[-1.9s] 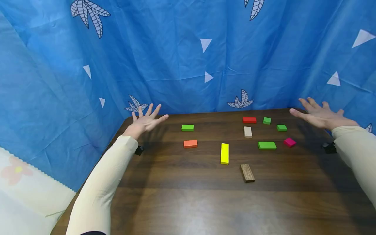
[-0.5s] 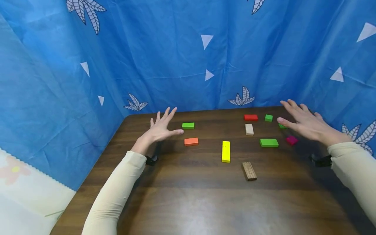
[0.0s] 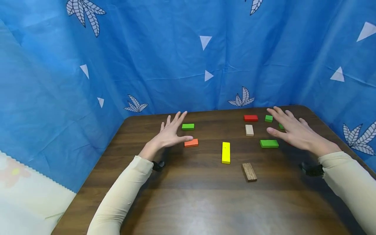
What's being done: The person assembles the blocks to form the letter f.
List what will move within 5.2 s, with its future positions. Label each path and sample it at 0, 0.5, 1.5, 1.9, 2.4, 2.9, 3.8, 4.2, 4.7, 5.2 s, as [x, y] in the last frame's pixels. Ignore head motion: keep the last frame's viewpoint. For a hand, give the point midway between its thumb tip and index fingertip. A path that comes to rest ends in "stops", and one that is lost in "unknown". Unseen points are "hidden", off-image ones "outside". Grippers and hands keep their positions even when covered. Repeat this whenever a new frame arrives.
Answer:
long yellow block: [226, 153] [226, 153] [226, 153] [226, 153] [226, 153] [226, 153] [229, 149] [228, 147] [228, 145] [227, 144]
dark brown wooden block: [249, 172] [249, 172] [249, 172] [249, 172] [249, 172] [249, 172] [240, 166] [236, 165] [231, 162] [229, 161]
left hand: [189, 124] [205, 131] [218, 146] [223, 150] [226, 154] [226, 153] [230, 150] [230, 148] [228, 146] [226, 145]
right hand: [269, 118] [259, 128] [248, 151] [246, 161] [247, 170] [248, 174] [240, 169] [236, 167] [231, 163] [231, 163]

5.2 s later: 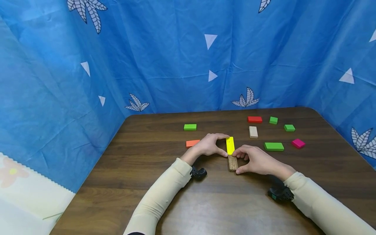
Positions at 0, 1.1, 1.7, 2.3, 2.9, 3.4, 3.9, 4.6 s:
left hand: [230, 146] [230, 148] [231, 152] [234, 155] stops
right hand: [235, 166] [235, 166] [234, 167] [237, 161] [259, 141] [270, 138] [271, 142] [273, 145]

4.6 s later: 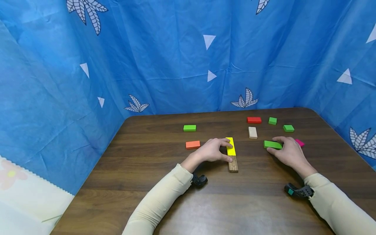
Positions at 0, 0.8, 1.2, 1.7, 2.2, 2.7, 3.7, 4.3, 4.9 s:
large green rectangular block: [273, 145] [266, 148] [265, 148] [265, 146] [252, 141] [238, 134] [229, 130] stops
right hand: [272, 145] [264, 148] [264, 150] [264, 148] [252, 144] [239, 135] [230, 131] [229, 132] [227, 131]

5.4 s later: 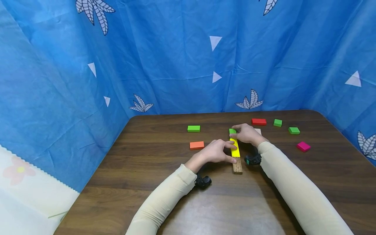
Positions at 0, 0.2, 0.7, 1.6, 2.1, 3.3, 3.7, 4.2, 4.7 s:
orange block: [197, 145] [197, 145] [197, 145] [197, 145] hidden [204, 141] [214, 137] [221, 134] [222, 131]
left hand: [238, 156] [238, 156] [238, 156] [238, 156] [221, 150] [207, 143] [216, 137] [221, 132] [221, 130]

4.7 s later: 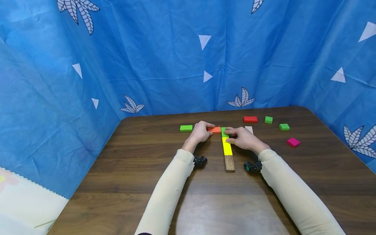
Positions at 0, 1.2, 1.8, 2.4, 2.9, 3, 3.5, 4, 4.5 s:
left hand: [213, 129] [222, 134] [224, 139] stops
right hand: [226, 137] [226, 136] [226, 136] [226, 136] [236, 129] [238, 128] [244, 132] [249, 136] [246, 136]

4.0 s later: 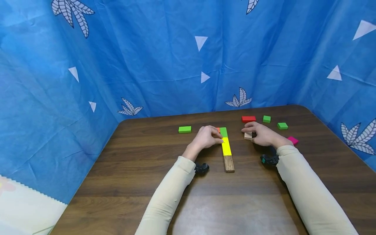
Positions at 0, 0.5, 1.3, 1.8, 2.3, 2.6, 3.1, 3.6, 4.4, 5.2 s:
pale wooden block: [248, 134] [246, 136] [239, 133] [235, 131] stops
right hand: [248, 136] [245, 136] [239, 132] [234, 131] [232, 130] [232, 131] [232, 131] [233, 128] [227, 131] [227, 135]

